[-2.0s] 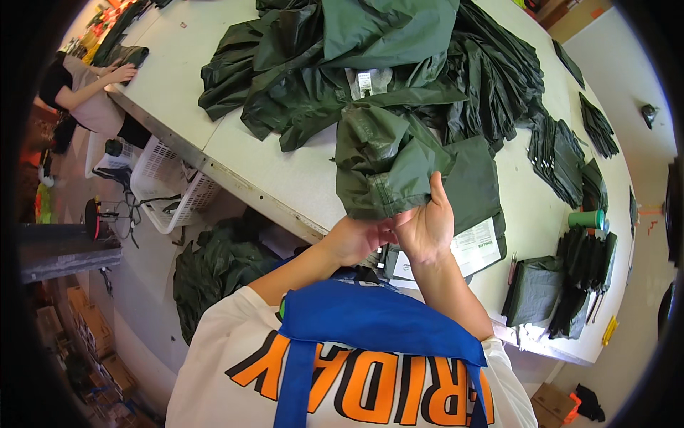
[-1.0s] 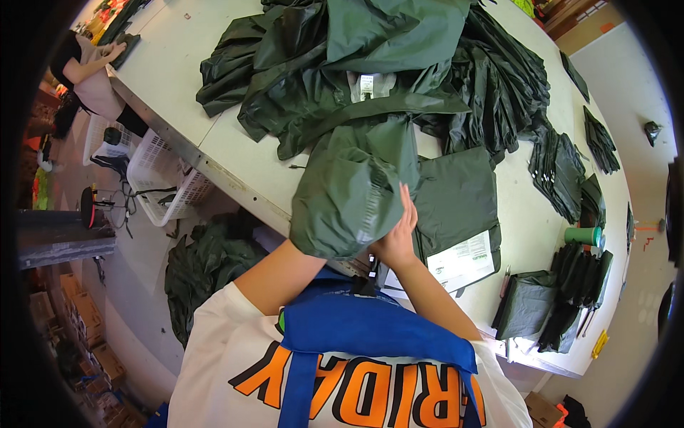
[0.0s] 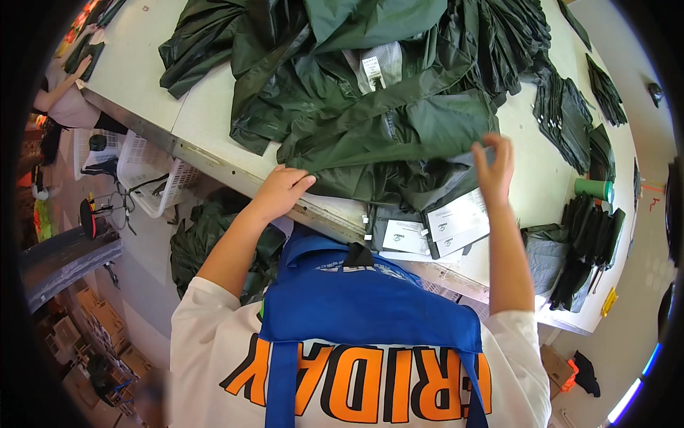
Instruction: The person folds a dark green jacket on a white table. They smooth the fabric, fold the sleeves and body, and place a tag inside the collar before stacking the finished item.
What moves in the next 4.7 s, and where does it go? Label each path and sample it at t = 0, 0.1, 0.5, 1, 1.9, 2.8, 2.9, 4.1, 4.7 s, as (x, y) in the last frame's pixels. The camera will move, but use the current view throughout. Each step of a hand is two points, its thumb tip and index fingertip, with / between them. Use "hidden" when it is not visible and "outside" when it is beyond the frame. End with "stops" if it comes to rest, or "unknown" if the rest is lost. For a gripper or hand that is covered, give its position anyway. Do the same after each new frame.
dark green jacket: (363, 80) (364, 86) (356, 98) (347, 102) (351, 80) (341, 75) (340, 73) (336, 85) (333, 74)
left hand: (312, 180)/(305, 183) (312, 177)/(302, 181) (281, 203)/(276, 203) (273, 200)/(262, 195) (395, 185)/(390, 147) (367, 177)/(376, 147) (354, 159)/(363, 135) (360, 180)/(358, 166) (350, 149)/(349, 139)
right hand: (471, 149)/(485, 137) (420, 211)/(424, 184) (404, 238)/(405, 234) (362, 222)/(364, 184) (440, 155)/(441, 139) (414, 182)/(410, 165) (410, 172)/(412, 157) (379, 173)/(375, 161) (375, 146)/(370, 134)

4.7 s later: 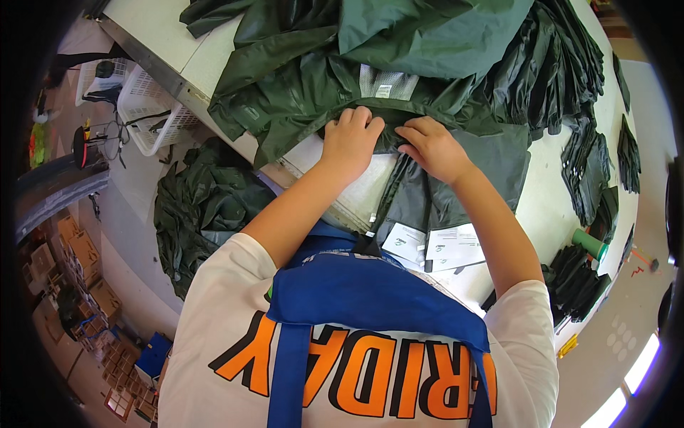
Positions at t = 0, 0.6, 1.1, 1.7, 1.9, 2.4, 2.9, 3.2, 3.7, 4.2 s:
dark green jacket: (379, 53) (377, 49) (374, 46) (375, 66) (377, 64) (378, 66) (390, 95) (406, 89) (391, 111) (410, 97)
left hand: (374, 139)/(377, 128) (363, 110)/(362, 94) (344, 115)/(344, 103) (404, 151)/(403, 146) (408, 156)/(406, 151) (373, 139)/(364, 139) (379, 224)/(376, 216) (350, 138)/(350, 119) (257, 159)/(268, 121) (300, 23)/(310, 13)
right hand: (403, 145)/(402, 130) (412, 114)/(417, 102) (414, 125)/(420, 114) (434, 157)/(430, 139) (430, 160)/(425, 147) (450, 160)/(453, 152) (383, 183)/(383, 155) (377, 216)/(378, 189) (487, 259)/(480, 249) (526, 124)/(527, 105)

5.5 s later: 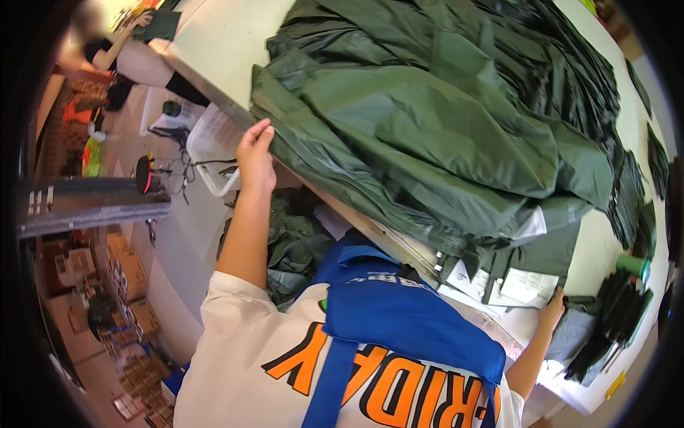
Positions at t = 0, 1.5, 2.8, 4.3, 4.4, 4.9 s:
dark green jacket: (427, 150) (387, 90) (398, 125) (386, 108) (397, 107) (420, 111)
small thread snips: (560, 291) (523, 174) (465, 212) (481, 181) (460, 196) (414, 213)
left hand: (274, 132)/(264, 118) (273, 141)/(257, 135) (336, 173)/(355, 179) (357, 187)/(360, 157) (353, 201)/(360, 169) (333, 226)/(337, 230)
right hand: (552, 302)/(560, 286) (486, 163)/(495, 150) (449, 205)/(441, 207) (451, 203)/(468, 161) (443, 219)/(448, 175) (402, 212)/(410, 201)

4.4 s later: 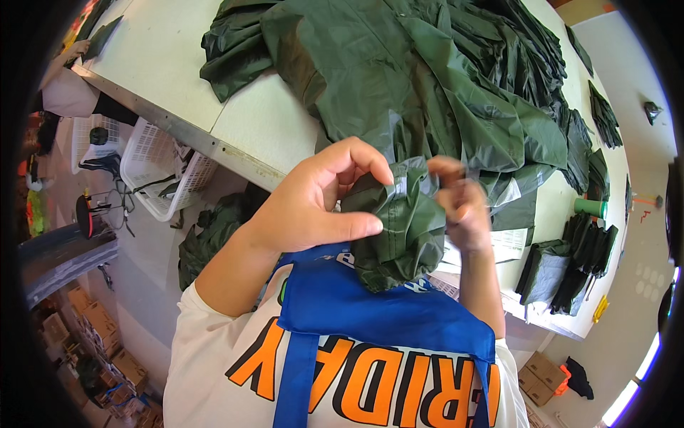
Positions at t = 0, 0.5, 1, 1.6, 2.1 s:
dark green jacket: (401, 107) (416, 107) (416, 104) (438, 117) (428, 123)
small thread snips: (463, 187) (413, 208) (308, 255) hidden hidden
left hand: (380, 218)/(386, 182) (352, 245)/(366, 250) (268, 169)/(264, 147) (351, 94)/(344, 49) (390, 38)/(396, 19)
right hand: (458, 214)/(441, 166) (399, 208)/(409, 197) (326, 234)/(319, 214) (400, 236)/(382, 223) (532, 131)/(537, 123)

